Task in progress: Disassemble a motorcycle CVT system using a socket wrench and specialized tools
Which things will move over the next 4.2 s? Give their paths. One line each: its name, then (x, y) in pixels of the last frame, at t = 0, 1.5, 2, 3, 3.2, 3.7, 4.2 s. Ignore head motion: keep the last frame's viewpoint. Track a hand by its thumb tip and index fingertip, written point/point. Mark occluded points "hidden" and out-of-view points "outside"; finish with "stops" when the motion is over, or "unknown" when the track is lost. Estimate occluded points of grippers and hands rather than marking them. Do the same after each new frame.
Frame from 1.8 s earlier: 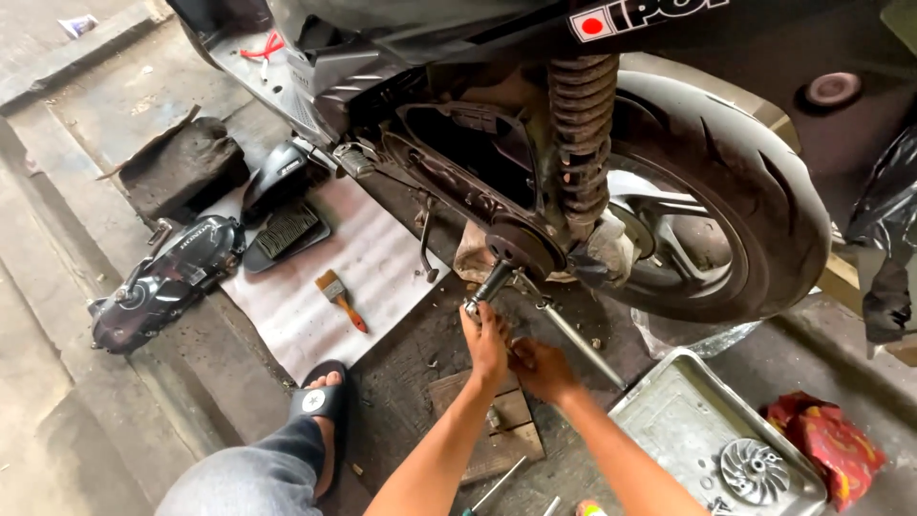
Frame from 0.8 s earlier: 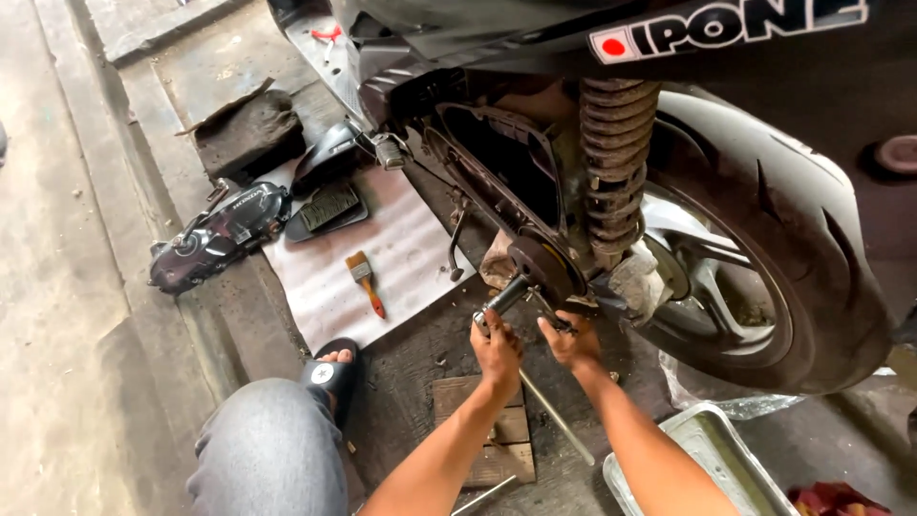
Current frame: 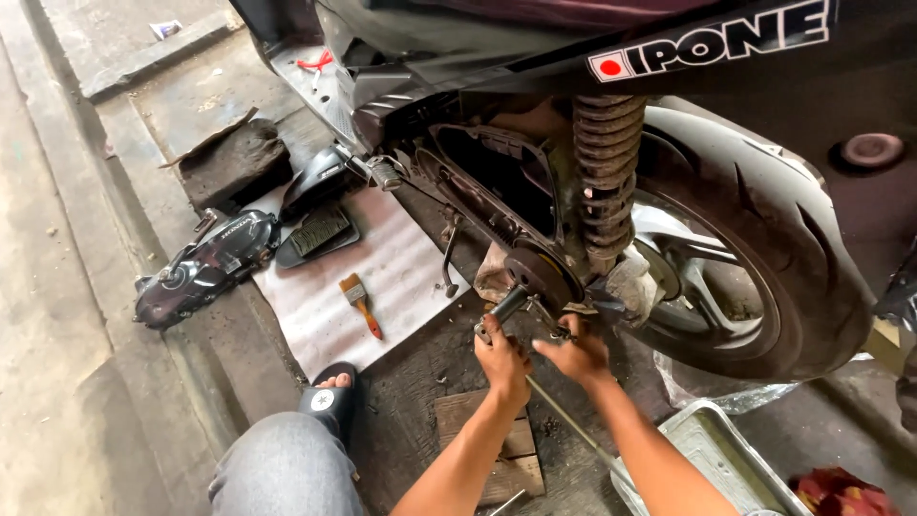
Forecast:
long chrome breaker bar with black socket: (542, 393) (528, 381) (530, 376) (532, 366) (531, 370) (523, 387) (531, 392)
metal clutch holder tool: (555, 325) (575, 353) (567, 357) stops
left hand: (484, 315)/(494, 333) (565, 315)/(560, 309) (453, 292)/(475, 295) (548, 308)/(507, 302) (547, 306)/(505, 299) (539, 317)/(509, 286) (538, 318)/(508, 320)
right hand: (536, 346)/(562, 327) (559, 424)/(583, 457) (555, 415)/(589, 449) (570, 396)/(591, 410) (586, 391)/(599, 380) (567, 401)/(602, 389) (573, 404)/(591, 384)

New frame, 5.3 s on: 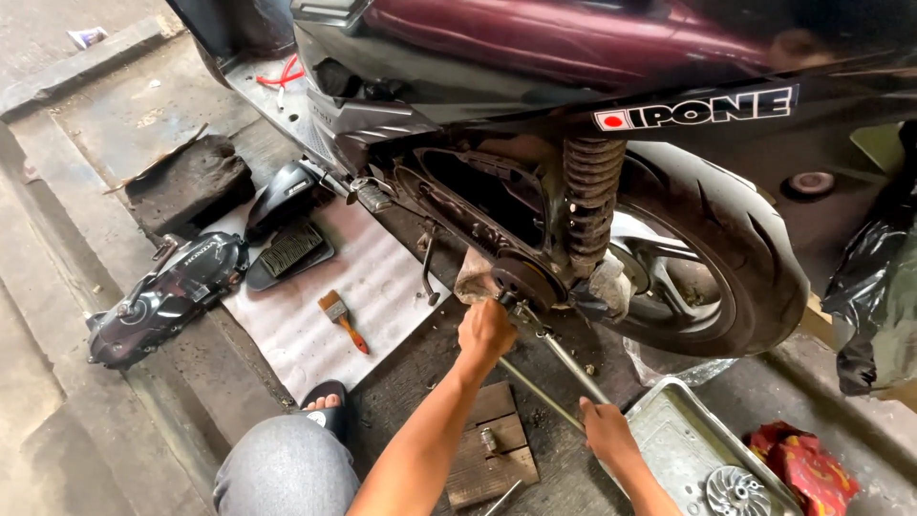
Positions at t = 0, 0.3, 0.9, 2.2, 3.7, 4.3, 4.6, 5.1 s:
long chrome breaker bar with black socket: (530, 384) (539, 386) (545, 383) (490, 282) (447, 388) (427, 378) (422, 389) (422, 389)
metal clutch holder tool: (559, 351) (559, 351) (559, 351) (559, 351) (559, 351) (559, 351) (559, 351) (522, 316)
left hand: (500, 331)/(497, 333) (496, 327)/(497, 329) (500, 330)/(498, 331) (521, 320)/(517, 328) (468, 341)/(485, 333) (472, 334)/(471, 317) (476, 312)/(483, 300) (506, 312)/(492, 316)
right hand: (584, 400)/(585, 431) (597, 398)/(593, 435) (612, 395)/(622, 437) (494, 298)/(500, 305) (410, 451)/(413, 451) (422, 425)/(426, 420) (506, 360)/(546, 332) (523, 334)/(541, 326)

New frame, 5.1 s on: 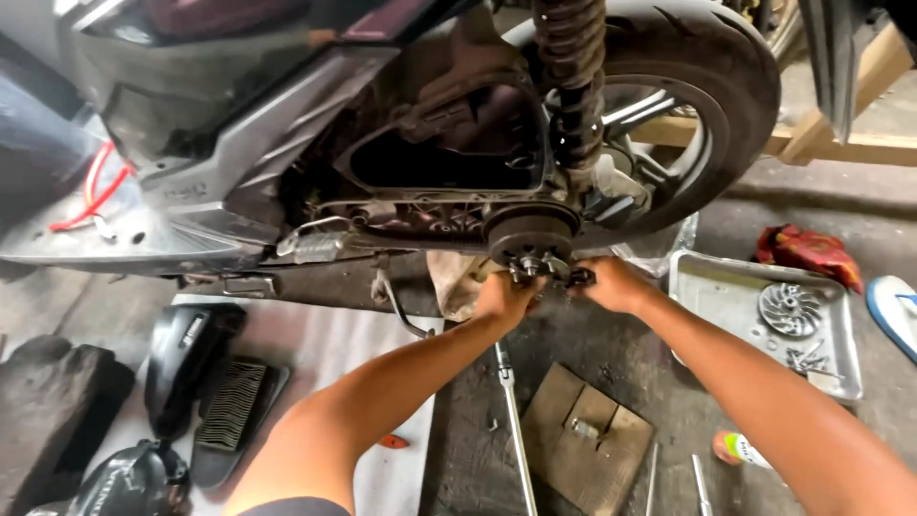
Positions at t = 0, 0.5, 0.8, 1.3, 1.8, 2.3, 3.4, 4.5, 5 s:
metal clutch holder tool: (570, 274) (573, 278) (574, 280) (576, 306) (638, 297) (634, 273) (679, 459) (719, 491) (719, 491)
left hand: (544, 286)/(530, 301) (545, 283)/(540, 304) (542, 282)/(543, 300) (548, 310)/(544, 318) (630, 296)/(611, 301) (625, 266)/(615, 275) (624, 399)/(626, 398) (652, 331)/(636, 311) (659, 332)/(647, 321)
right hand: (569, 297)/(575, 279) (565, 302)/(570, 282) (567, 303)/(571, 288) (574, 324)/(579, 323) (616, 327)/(629, 292) (643, 319)/(646, 309) (654, 480)/(691, 472) (848, 393)/(862, 401) (824, 394)/(835, 393)

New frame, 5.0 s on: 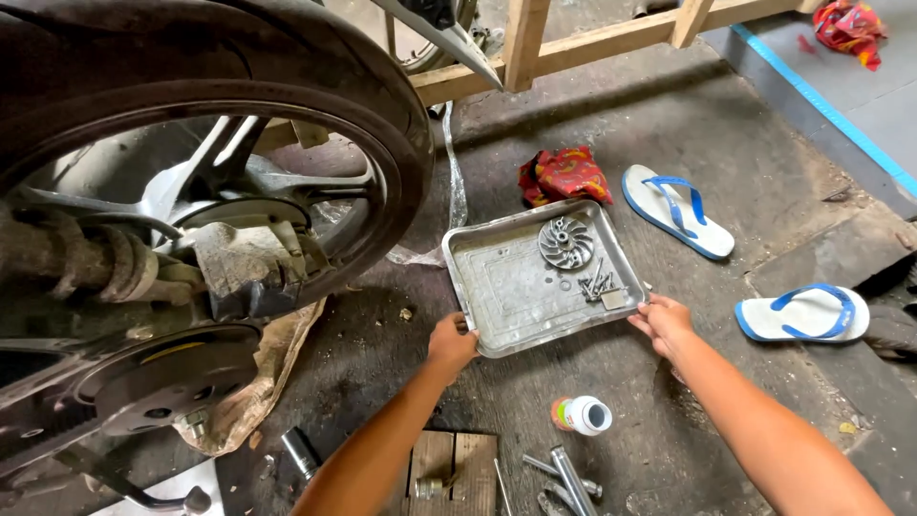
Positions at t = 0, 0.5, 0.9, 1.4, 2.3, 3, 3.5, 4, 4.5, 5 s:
metal tray of parts: (543, 277) (493, 322) (453, 347) (450, 353) stops
red patterned rag: (565, 176) (565, 176) (565, 176) (565, 176) (565, 176) (582, 258) outside outside outside outside
left hand: (479, 331)/(467, 320) (425, 380)/(414, 364) (388, 408)/(376, 389) (380, 415)/(371, 399) (277, 475)/(283, 430) outside/(300, 463) outside outside outside outside
right hand: (644, 304)/(653, 295) (604, 343)/(611, 331) (569, 359)/(574, 345) (567, 371)/(572, 359) (570, 231)/(576, 219) (613, 212)/(618, 204) (369, 356)/(387, 355) outside outside outside

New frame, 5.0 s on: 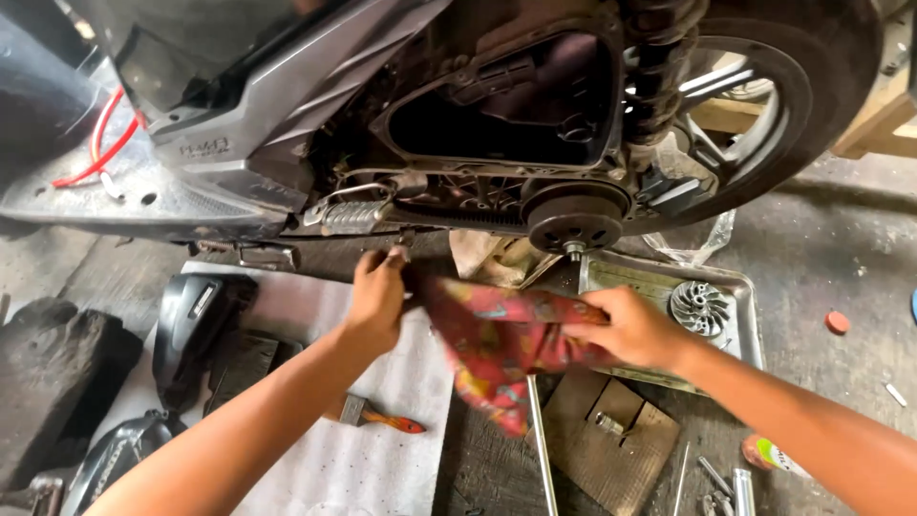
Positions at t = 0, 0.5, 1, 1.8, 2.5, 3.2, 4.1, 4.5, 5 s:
long chrome breaker bar with black socket: (539, 430) (539, 430) (539, 430) (539, 430) (539, 430) (555, 458) (623, 482) (610, 467) (623, 453)
red patterned rag: (494, 341) (530, 383) (432, 309) (290, 262) (332, 287) (343, 302) stops
left hand: (403, 247)/(405, 247) (520, 356)/(519, 332) (427, 278)/(448, 320) (313, 307)/(301, 261) (343, 352)/(350, 304) (547, 399)/(534, 400) (592, 387)/(593, 382) (587, 370)/(585, 370) (594, 377)/(589, 366)
right hand: (561, 333)/(569, 336) (546, 318)/(556, 285) (489, 309)/(472, 279) (549, 381)/(548, 383) (558, 418)/(570, 429) (549, 455)/(555, 469) (573, 488)/(569, 480) (573, 470)/(567, 464) (573, 473)/(564, 467)

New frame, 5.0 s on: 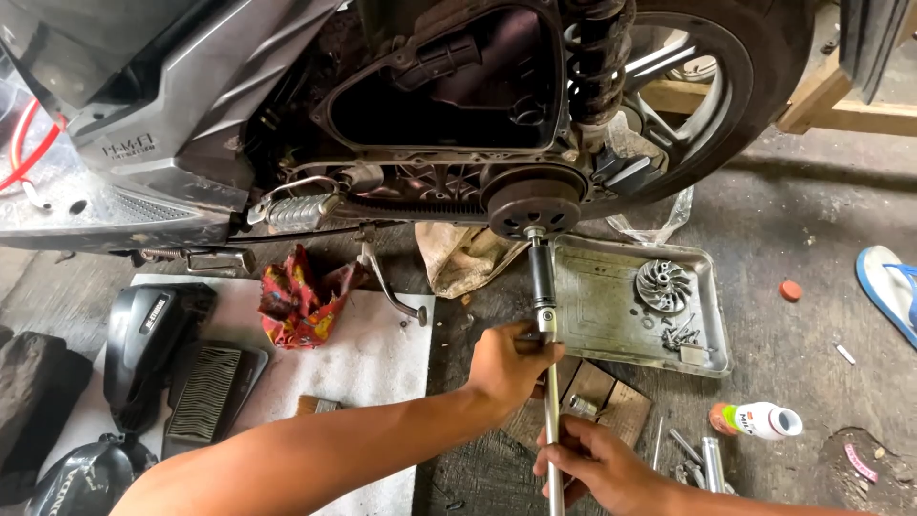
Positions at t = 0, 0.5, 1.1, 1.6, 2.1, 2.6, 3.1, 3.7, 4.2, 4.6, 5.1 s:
long chrome breaker bar with black socket: (552, 398) (552, 397) (553, 395) (547, 397) (556, 392) (555, 391) (549, 391) (550, 394) (527, 419) (554, 376) (423, 380)
left hand: (561, 355)/(556, 346) (562, 333)/(539, 317) (564, 345)/(565, 348) (562, 349)/(557, 350) (566, 352)/(564, 352) (572, 354)/(565, 353) (566, 340)/(562, 335) (560, 330)/(562, 341) (528, 349)/(535, 369) (562, 390)/(548, 378) (564, 406)/(542, 366)
right hand: (549, 453)/(541, 449) (563, 420)/(531, 421) (554, 419)/(537, 429) (548, 435)/(543, 433) (551, 440)/(547, 433) (548, 450)/(548, 446) (545, 447)/(552, 435) (540, 462)/(551, 443) (545, 476)/(543, 467) (583, 344)/(566, 334) (560, 405)/(584, 401)

